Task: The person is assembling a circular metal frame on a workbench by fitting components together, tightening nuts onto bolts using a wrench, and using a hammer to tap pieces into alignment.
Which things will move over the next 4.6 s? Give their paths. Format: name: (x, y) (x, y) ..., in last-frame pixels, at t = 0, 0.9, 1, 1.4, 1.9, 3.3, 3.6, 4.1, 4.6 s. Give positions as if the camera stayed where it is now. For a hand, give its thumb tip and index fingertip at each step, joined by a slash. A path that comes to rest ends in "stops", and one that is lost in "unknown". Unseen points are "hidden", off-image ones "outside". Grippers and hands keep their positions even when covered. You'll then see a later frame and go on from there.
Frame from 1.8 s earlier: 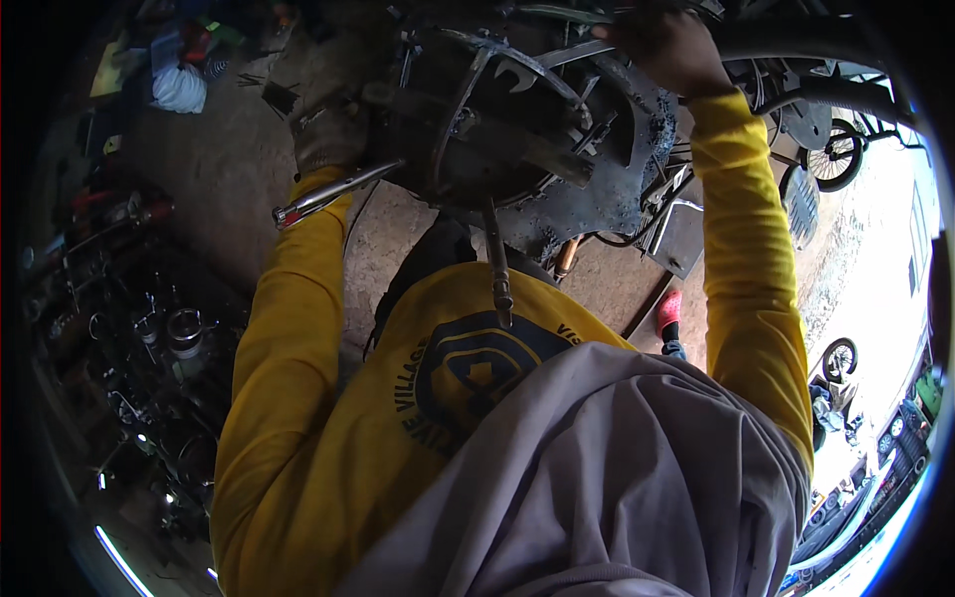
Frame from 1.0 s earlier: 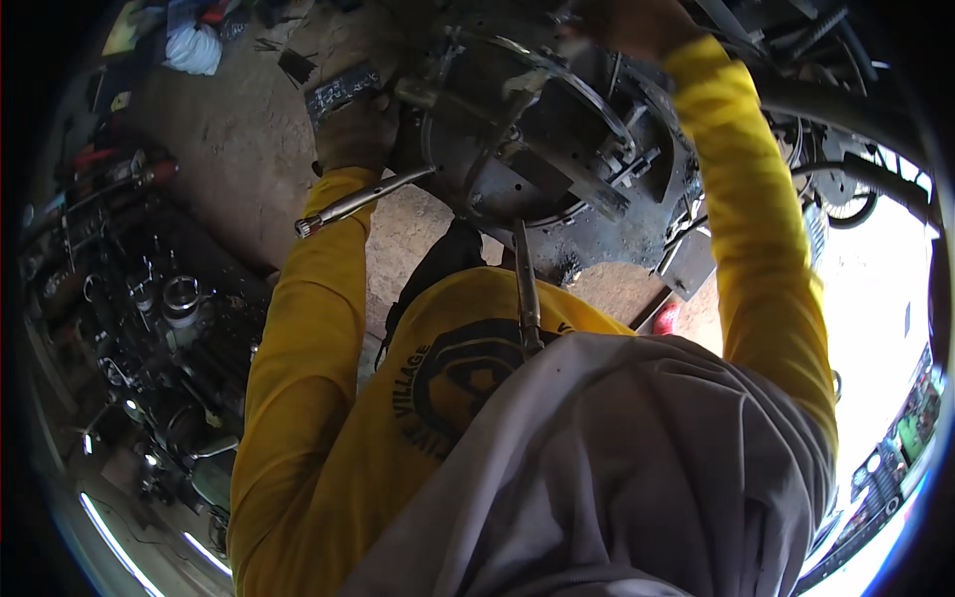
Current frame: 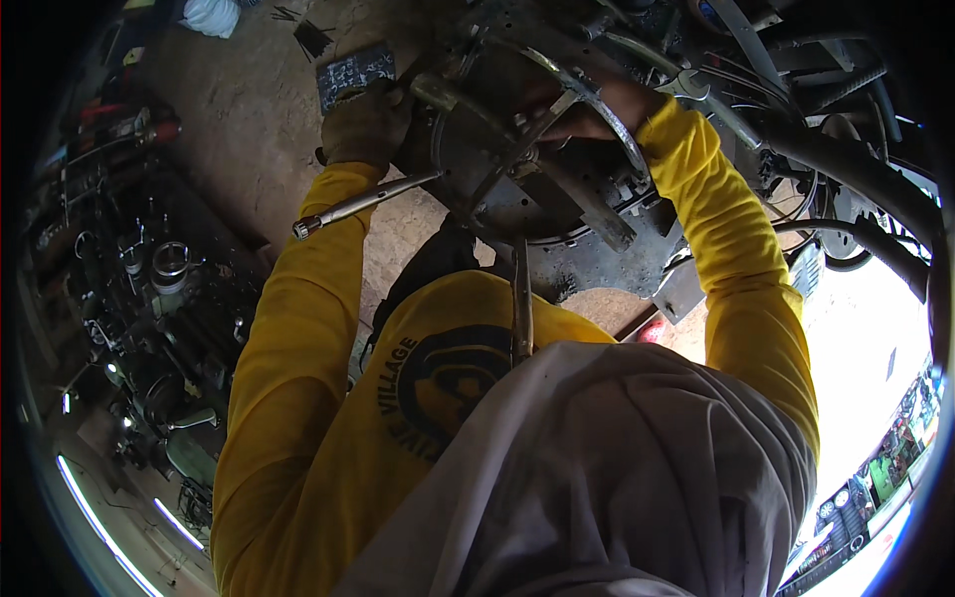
small ring-shaped steel nut: (521, 121) (524, 141) (524, 144) (525, 153) (520, 100) (525, 72) stops
right hand: (546, 135)/(523, 106) (523, 140)/(497, 117) (523, 153)/(494, 128) (530, 165)/(510, 137) (545, 114)/(529, 88) (525, 163)/(501, 141) (525, 156)/(508, 139) (547, 81)/(513, 78) (528, 168)/(503, 141)

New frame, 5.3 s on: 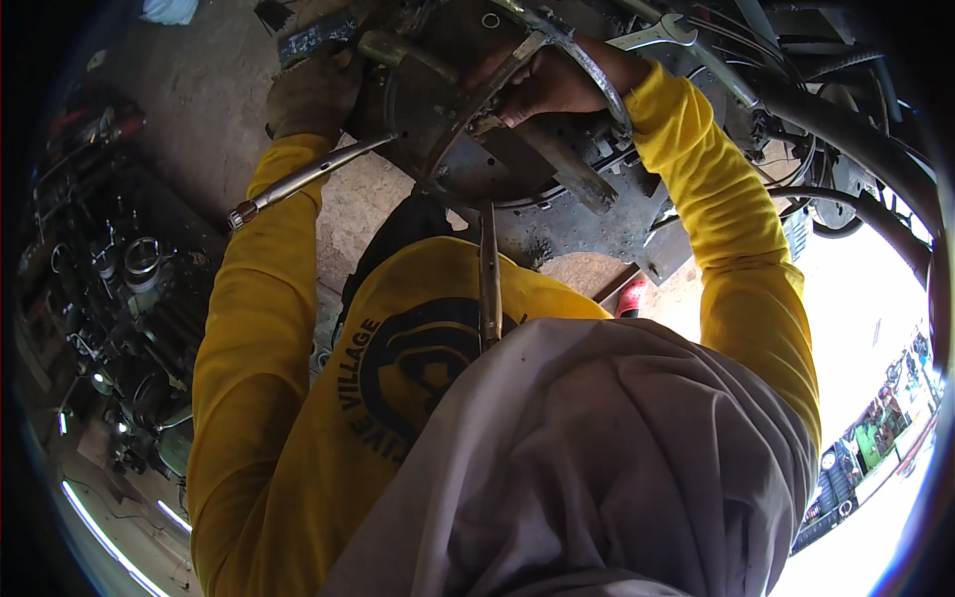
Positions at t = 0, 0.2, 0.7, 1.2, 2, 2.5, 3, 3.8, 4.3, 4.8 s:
left hand: (359, 55)/(335, 51) (340, 63)/(335, 56) (359, 48)/(333, 54) (366, 46)/(335, 55) (368, 46)/(338, 53) (372, 55)/(345, 50) (363, 47)/(334, 54) (360, 47)/(331, 59) (358, 50)/(335, 52) (369, 53)/(343, 49)

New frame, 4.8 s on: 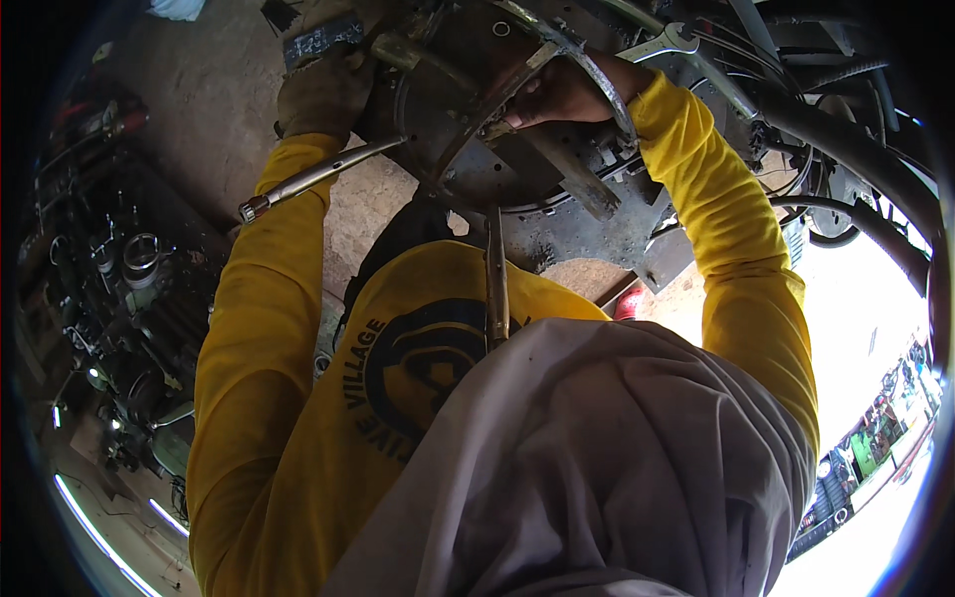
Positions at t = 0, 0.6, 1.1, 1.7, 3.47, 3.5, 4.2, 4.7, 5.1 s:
silver open-end wrench: (636, 52) (636, 52) (636, 52) (636, 52) (599, 43) (585, 44) (563, 78) (590, 44) (557, 53)
left hand: (379, 57)/(352, 53) (368, 55)/(354, 54) (376, 50)/(343, 54) (366, 51)/(345, 54) (372, 53)/(347, 58) (368, 55)/(344, 59) (376, 65)/(359, 58) (355, 56)/(343, 57) (360, 64)/(361, 53)
right hand: (506, 129)/(482, 102) (501, 126)/(482, 95) (502, 127)/(476, 100) (521, 121)/(464, 74) (622, 34)/(612, 13) (612, 30)/(594, 4) (592, 54)/(580, 38) (628, 32)/(616, 15) (582, 32)/(581, 26)

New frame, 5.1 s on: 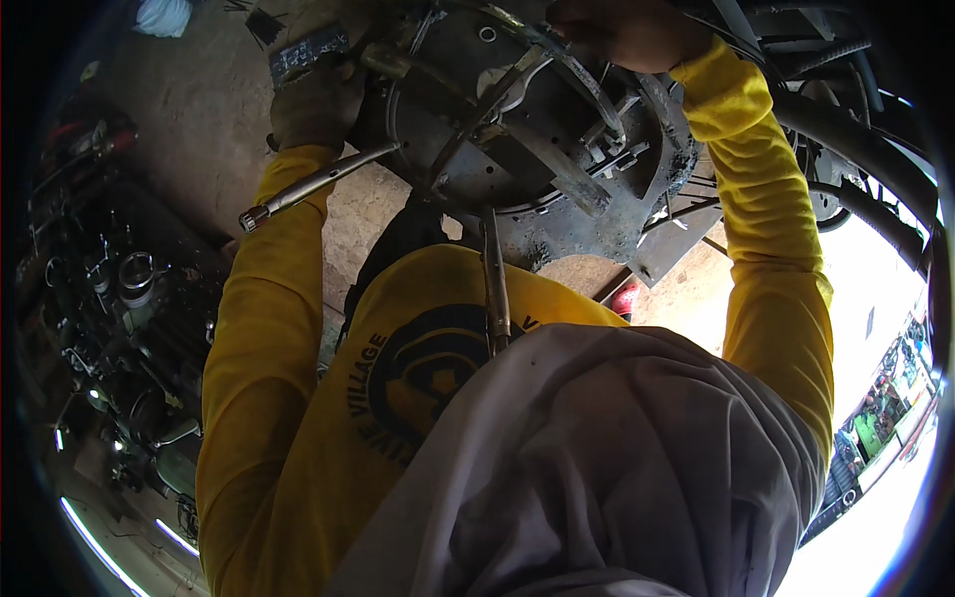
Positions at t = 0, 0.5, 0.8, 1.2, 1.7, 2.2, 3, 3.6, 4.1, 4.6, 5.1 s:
silver open-end wrench: (542, 54) (499, 50) (503, 60) (575, 59) (517, 59) (486, 62) (555, 92) (558, 56) (515, 49) (499, 49) (569, 74)
left hand: (348, 73)/(349, 62) (361, 69)/(346, 66) (356, 64)/(338, 65) (361, 66)/(341, 61) (354, 65)/(338, 67) (361, 61)/(332, 62) (363, 70)/(340, 63) (364, 71)/(358, 62) (361, 69)/(353, 61) (361, 64)/(334, 65) (365, 60)/(336, 64)
right hand: (566, 32)/(564, 26) outside (471, 6)/outside (587, 61)/(591, 40) (562, 25)/(544, 12) (470, 41)/(470, 0) (591, 95)/(583, 77) (603, 18)/outside outside (490, 8)/outside (610, 68)/(619, 63)

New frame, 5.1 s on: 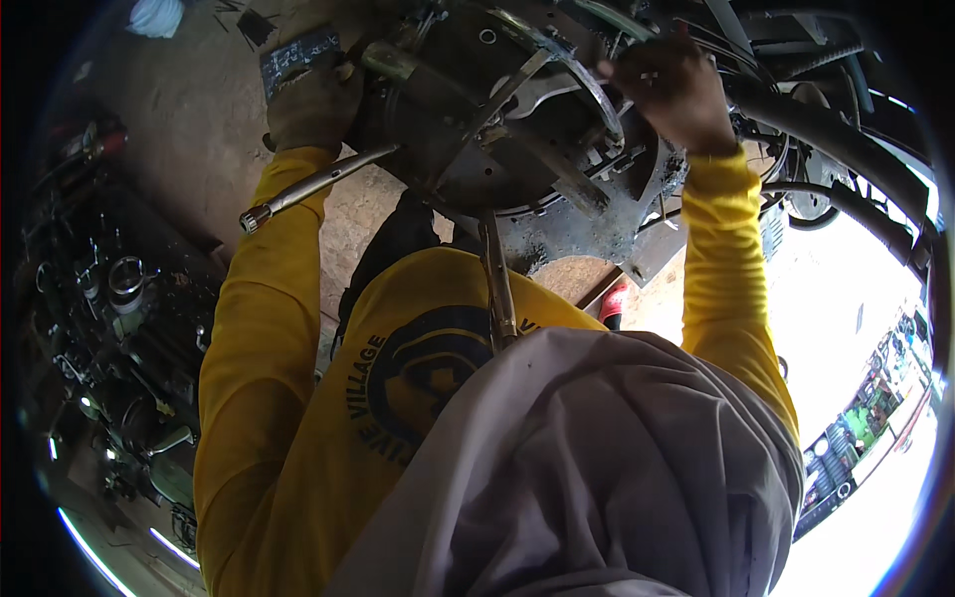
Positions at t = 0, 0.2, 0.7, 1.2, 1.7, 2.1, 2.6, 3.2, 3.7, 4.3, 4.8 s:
silver open-end wrench: (571, 79) (563, 61) (494, 56) (570, 100) (542, 59) (506, 50) (562, 89) (571, 69) (536, 54) (558, 86) (597, 78)
left hand: (366, 59)/(336, 62) (361, 63)/(339, 63) (356, 77)/(352, 66) (372, 60)/(337, 60) (363, 74)/(351, 66) (364, 64)/(335, 63) (368, 68)/(343, 62) (366, 62)/(341, 59) (366, 71)/(354, 64) (361, 58)/(333, 57) (366, 58)/(341, 53)
right hand: (611, 74)/(620, 69) (592, 43)/(611, 23) (494, 1)/outside (596, 85)/(619, 88) (566, 28)/(588, 6) (501, 1)/outside (607, 66)/(621, 65) (604, 36)/(623, 37) (549, 20)/outside (606, 75)/(621, 73) (638, 75)/(660, 84)

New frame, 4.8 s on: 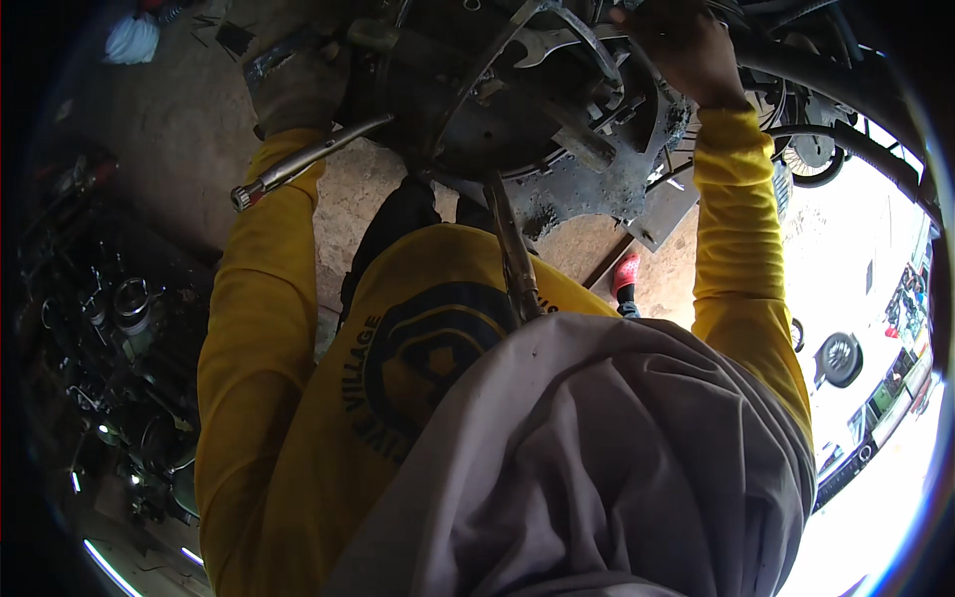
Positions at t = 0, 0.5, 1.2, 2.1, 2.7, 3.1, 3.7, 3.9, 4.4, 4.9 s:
silver open-end wrench: (585, 34) (537, 21) (499, 10) (536, 17) (510, 15) (489, 19) (563, 67) (596, 40) (536, 23) (494, 20)
left hand: (348, 44)/(322, 44) (342, 49)/(321, 45) (330, 58)/(335, 44) (348, 44)/(321, 49) (341, 54)/(336, 48) (343, 54)/(323, 52) (351, 41)/(326, 45) (350, 43)/(326, 45) (344, 45)/(316, 56) (348, 56)/(336, 48)
right hand: (626, 27)/(649, 35) outside outside outside outside outside (609, 50)/(622, 58) (623, 24)/(645, 33) outside outside

